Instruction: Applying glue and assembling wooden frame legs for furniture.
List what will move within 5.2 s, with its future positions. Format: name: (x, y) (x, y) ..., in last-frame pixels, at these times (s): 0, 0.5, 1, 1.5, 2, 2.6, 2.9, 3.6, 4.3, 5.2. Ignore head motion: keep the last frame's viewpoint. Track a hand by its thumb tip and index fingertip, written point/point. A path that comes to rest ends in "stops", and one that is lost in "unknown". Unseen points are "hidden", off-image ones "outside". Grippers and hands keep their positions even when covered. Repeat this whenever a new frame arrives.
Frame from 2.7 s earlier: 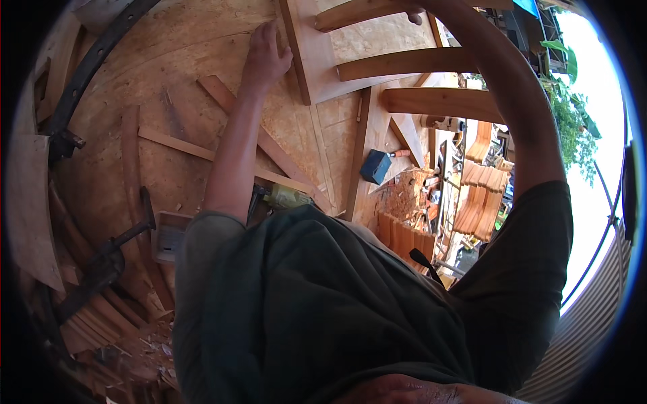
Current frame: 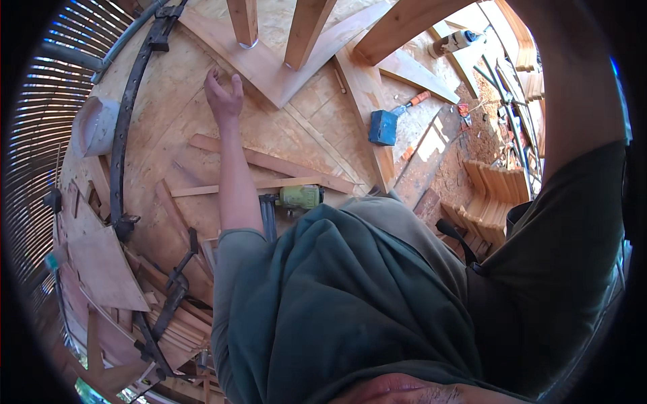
blue sponge block: (383, 127) (383, 127) (383, 127) (383, 127) (383, 127) (383, 127) (383, 127) (449, 66) outside (244, 21)
curved wooden leg with dowels: (243, 18) (243, 18) (243, 18) (243, 18) (243, 18) (243, 18) (243, 18) (243, 18) outside (176, 11)
left hand: (237, 75)/(213, 68) (236, 76)/(214, 68) (221, 84)/(200, 79) (226, 183)/(196, 186) (299, 258)/(277, 272) (307, 230)/(281, 241) (292, 216)/(256, 218) (269, 214)/(226, 222) (178, 42)/(143, 49) (226, 29)/(213, 24)

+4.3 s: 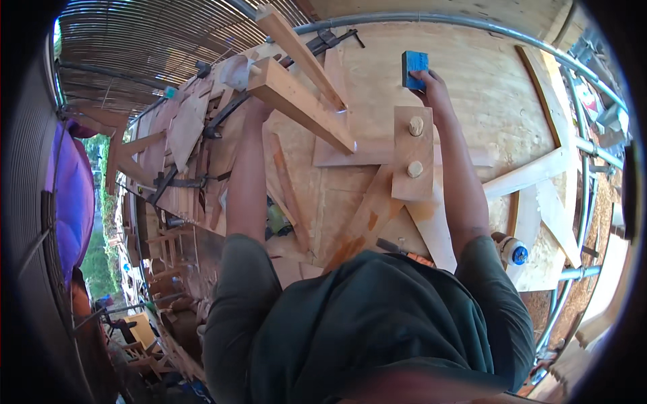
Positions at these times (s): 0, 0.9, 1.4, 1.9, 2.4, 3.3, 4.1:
blue sponge block: (414, 70) (368, 88) (357, 86) (356, 93) (354, 100) (367, 74) (358, 99)
curved wooden leg with dowels: (301, 57) (296, 55) (274, 58) (258, 61) (250, 65) (251, 67) (263, 68)
left hand: (281, 80)/(276, 63) (328, 88)/(324, 79) (315, 82)/(310, 69) (302, 83)/(298, 72) (302, 84)/(298, 74) (303, 87)/(299, 78) (298, 91)/(295, 82)
right hand: (415, 72)/(413, 71) (369, 99)/(370, 77) (362, 98)/(358, 74) (365, 102)/(352, 82) (365, 99)/(347, 88) (367, 73)/(366, 76) (355, 101)/(367, 101)

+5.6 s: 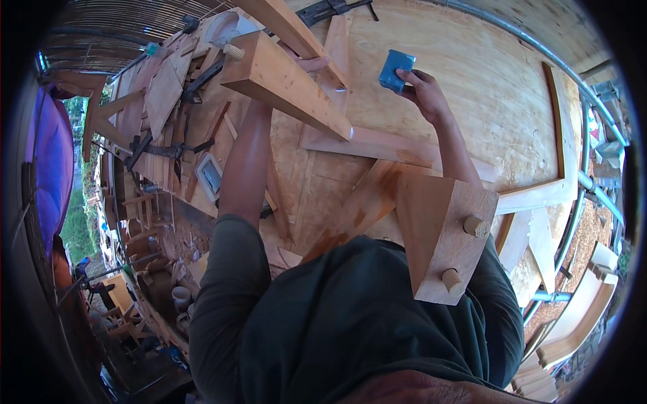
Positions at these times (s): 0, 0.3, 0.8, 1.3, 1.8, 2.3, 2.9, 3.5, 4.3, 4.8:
blue sponge block: (396, 71) (404, 65) (428, 59) (509, 55) (529, 332) (256, 225) (317, 80) (332, 84) (345, 76) (344, 85)
curved wooden leg with dowels: (291, 30) (295, 28) (299, 23) (307, 21) (234, 92) (234, 92) (234, 92) (252, 89) (287, 85) (307, 82)
left hand: (325, 60)/(316, 52) (329, 61)/(317, 52) (329, 59)/(315, 41) (319, 49)/(304, 26) (204, 167)/(179, 129) (256, 255)/(235, 187) (318, 85)/(296, 72) (340, 99)/(323, 66) (339, 92)/(345, 71) (334, 98)/(343, 80)
right hand: (400, 70)/(396, 73) (408, 66)/(403, 65) (440, 63)/(429, 49) (528, 76)/(510, 49) (499, 376)/(576, 245) (261, 260)/(274, 204) (374, 71)/(389, 40) (334, 68)/(335, 44) (336, 64)/(336, 32) (342, 64)/(347, 33)

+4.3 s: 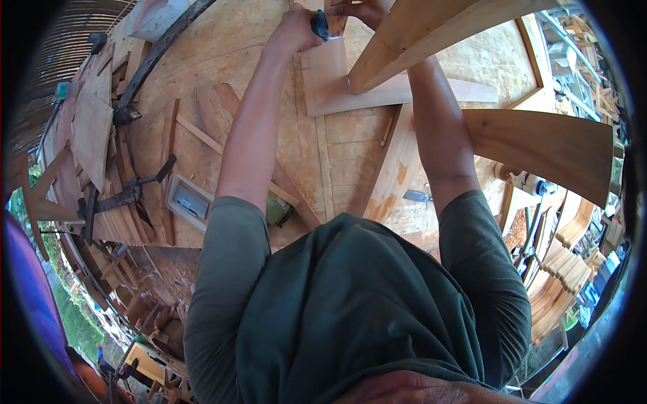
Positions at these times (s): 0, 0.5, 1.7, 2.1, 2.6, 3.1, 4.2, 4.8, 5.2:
blue sponge block: (319, 25) (321, 35) (285, 69) (296, 37) (329, 9) (303, 2) (331, 56) (361, 47) (352, 46)
curved wooden leg with dowels: (338, 17) (341, 19) outside outside outside outside outside outside outside
left hand: (318, 44)/(317, 20) (314, 52)/(316, 31) (313, 88)/(272, 60) (306, 60)/(282, 21) (316, 21)/outside (301, 26)/outside (327, 71)/(319, 45) (354, 62)/(344, 42) (344, 53)/(334, 43)
right hand: (332, 6)/outside (337, 5)/outside (425, 33)/(428, 22) (329, 143)/(338, 123) (310, 173)/(316, 155) (304, 164)/(312, 145) (338, 31)/(390, 26) outside outside

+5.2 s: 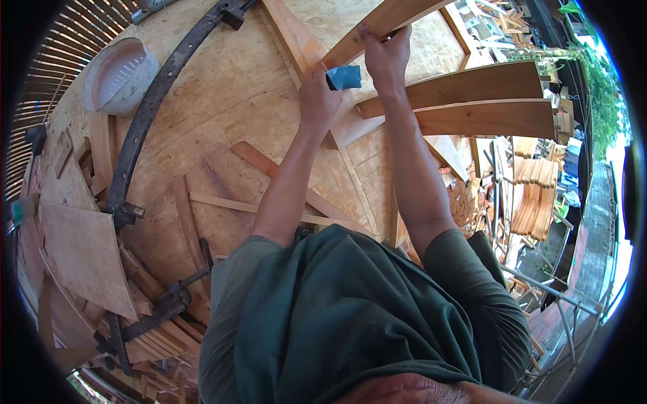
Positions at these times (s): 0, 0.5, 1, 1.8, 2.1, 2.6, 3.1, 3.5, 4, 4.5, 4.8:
blue sponge block: (344, 78) (324, 92) (348, 77) (341, 78) (325, 95) (302, 106) (338, 92) (341, 89) (347, 79) (343, 95) (335, 82)
curved wooden leg with dowels: (382, 22) (374, 28) (379, 24) (369, 27) (369, 28) (362, 36) (355, 43) (401, 17) outside outside (387, 3)
left hand: (337, 85)/(326, 78) (324, 104)/(308, 98) (341, 87)/(334, 74) (327, 83)/(323, 83) (313, 107)/(308, 102) (302, 120)/(287, 104) (315, 107)/(310, 73) (384, 33)/(385, 7) (377, 19)/(373, 3) stops
right hand: (360, 26)/(388, 24) (358, 26)/(385, 27) (359, 26)/(386, 24) (356, 28)/(383, 24) (357, 29)/(382, 28) (359, 40)/(383, 28) (317, 105)/(351, 84) (324, 98)/(358, 81) (335, 84)/(360, 73) (332, 97)/(353, 87) (317, 93)/(338, 79)

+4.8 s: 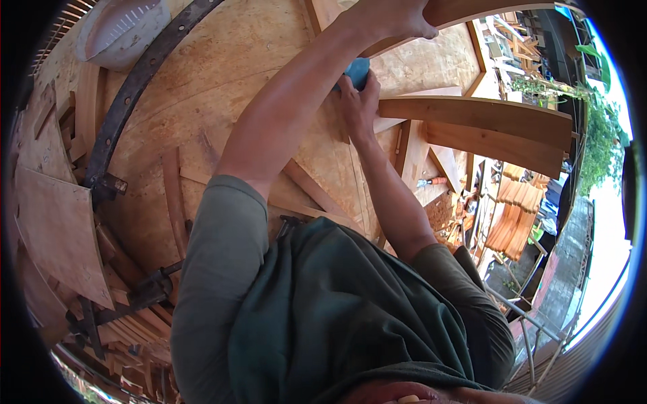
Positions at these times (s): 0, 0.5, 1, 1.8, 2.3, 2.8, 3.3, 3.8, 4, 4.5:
blue sponge block: (356, 73) (341, 140) (356, 116) (335, 57) (342, 76) (342, 98) (353, 109) (367, 168) (374, 184) (398, 179)
curved wooden leg with dowels: (445, 12) (442, 29) (413, 49) stops
left hand: (436, 27)/(437, 8) (437, 41)/(440, 20) (396, 57)/outside (336, 52)/(323, 26) (345, 74)/(319, 35) (343, 94)/(314, 51) (336, 109)/(322, 66) (306, 159)/(349, 136) (309, 181)/(353, 156) (317, 249)/(323, 215)
right hand: (336, 80)/(359, 70) (341, 153)/(352, 124) (348, 143)/(390, 95) (327, 81)/(360, 65) (339, 98)/(360, 86) (343, 117)/(363, 101) (350, 127)/(369, 112) (375, 172)/(375, 145) (382, 181)/(379, 157) (403, 191)/(410, 159)

